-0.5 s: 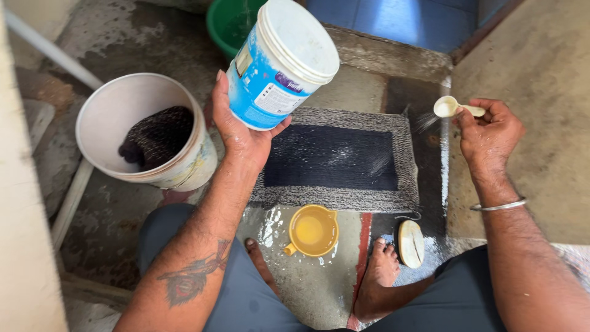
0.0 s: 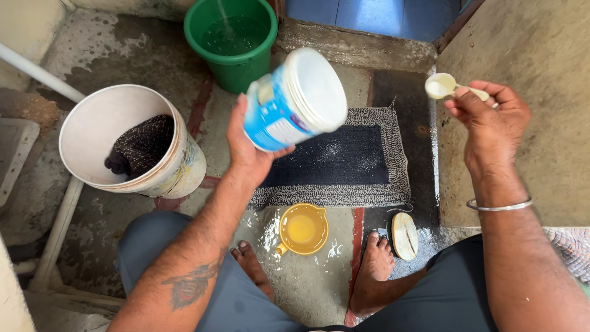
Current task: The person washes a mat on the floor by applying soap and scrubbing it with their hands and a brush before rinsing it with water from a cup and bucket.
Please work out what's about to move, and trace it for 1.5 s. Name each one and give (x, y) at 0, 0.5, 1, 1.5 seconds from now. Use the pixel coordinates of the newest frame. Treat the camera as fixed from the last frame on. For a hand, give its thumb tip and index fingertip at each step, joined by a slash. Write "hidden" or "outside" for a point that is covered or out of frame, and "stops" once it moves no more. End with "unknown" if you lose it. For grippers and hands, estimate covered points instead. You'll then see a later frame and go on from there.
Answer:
blue and white detergent tub: (293, 100) (322, 141) (333, 167) (326, 148)
small cream plastic scoop: (454, 89) (391, 126) (332, 161) (316, 147)
left hand: (238, 99)/(271, 99) (274, 125)/(303, 130) (288, 129)/(328, 137) (274, 121)/(315, 119)
right hand: (463, 90)/(472, 82) (381, 123)/(384, 96) (367, 112)/(337, 123) (370, 131)/(340, 129)

